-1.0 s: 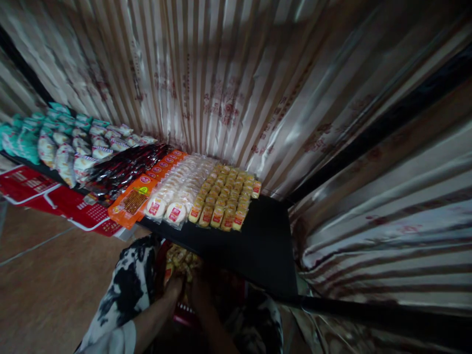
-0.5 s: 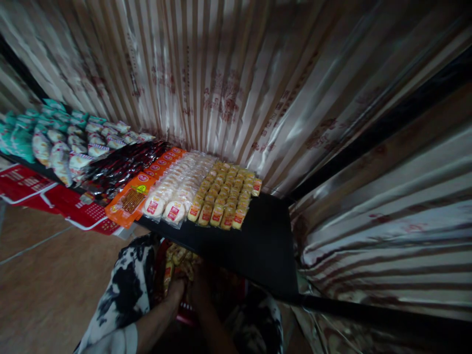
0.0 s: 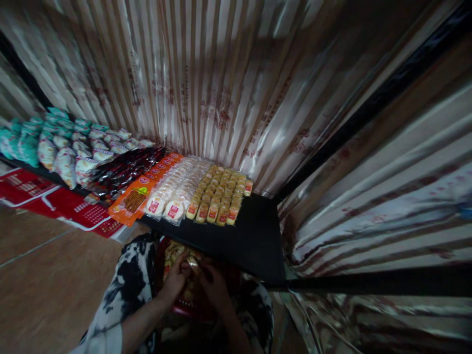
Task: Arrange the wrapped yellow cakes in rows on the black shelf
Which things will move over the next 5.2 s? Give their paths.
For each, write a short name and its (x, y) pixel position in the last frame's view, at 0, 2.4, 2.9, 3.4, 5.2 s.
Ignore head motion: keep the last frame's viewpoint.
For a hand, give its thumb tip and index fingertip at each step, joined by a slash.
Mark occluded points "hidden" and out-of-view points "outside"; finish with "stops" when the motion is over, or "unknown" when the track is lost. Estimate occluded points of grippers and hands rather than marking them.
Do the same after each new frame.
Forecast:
wrapped yellow cake with red label: (192, 263) (248, 195) stops
right hand: (200, 272)/(197, 265) (252, 195)/(253, 192) (253, 194)/(253, 195) (253, 209)/(251, 207) (182, 276)/(179, 274)

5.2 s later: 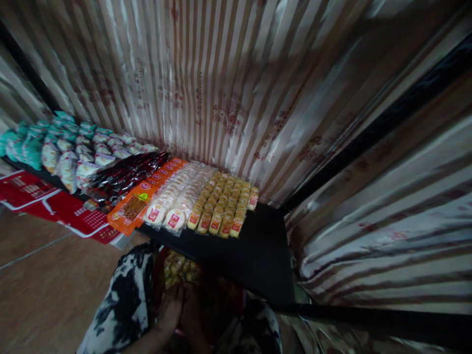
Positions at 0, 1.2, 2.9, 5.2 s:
wrapped yellow cake with red label: hidden (252, 257) (254, 206) (252, 206)
left hand: (182, 292)/(185, 286) (242, 263)/(240, 257) unknown
right hand: (181, 292)/(177, 289) (254, 261)/(255, 253) (258, 214)/(261, 208) unknown

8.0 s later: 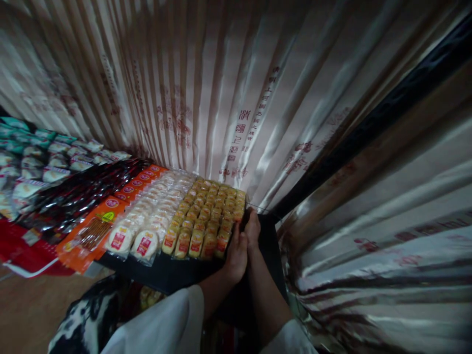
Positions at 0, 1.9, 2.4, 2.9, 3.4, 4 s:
wrapped yellow cake with red label: hidden hidden hidden (159, 347) (212, 302) (237, 291)

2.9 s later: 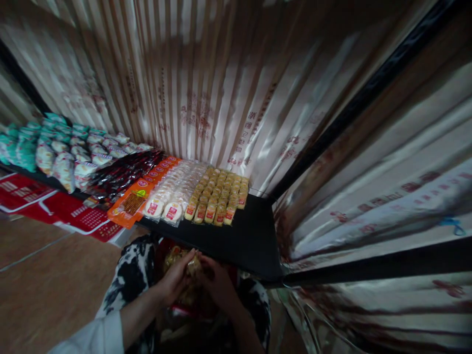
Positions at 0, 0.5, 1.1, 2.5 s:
wrapped yellow cake with red label: (193, 265) (229, 238) (246, 234) (245, 201)
left hand: (195, 250)/(202, 253) (227, 244)/(228, 238) (242, 231)/(239, 223) (248, 217)/(246, 210)
right hand: (199, 272)/(196, 258) (232, 241)/(227, 237) (245, 238)/(240, 238) (247, 205)/(247, 202)

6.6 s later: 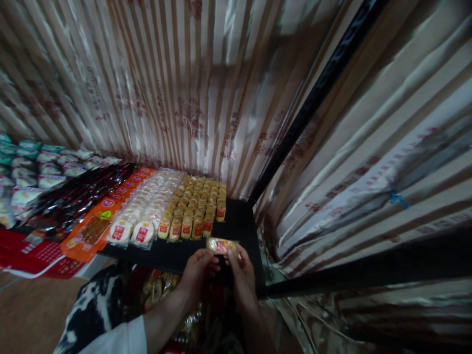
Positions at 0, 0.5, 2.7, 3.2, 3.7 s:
wrapped yellow cake with red label: (222, 246) (224, 229) (220, 219) stops
left hand: (215, 250)/(213, 256) (226, 247)/(225, 251) (191, 292)/(191, 292) unknown
right hand: (230, 249)/(232, 244) (228, 227)/(232, 220) unknown

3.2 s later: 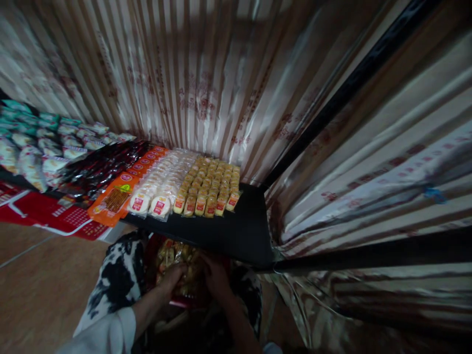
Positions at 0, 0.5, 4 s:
wrapped yellow cake with red label: hidden (191, 264) (236, 208)

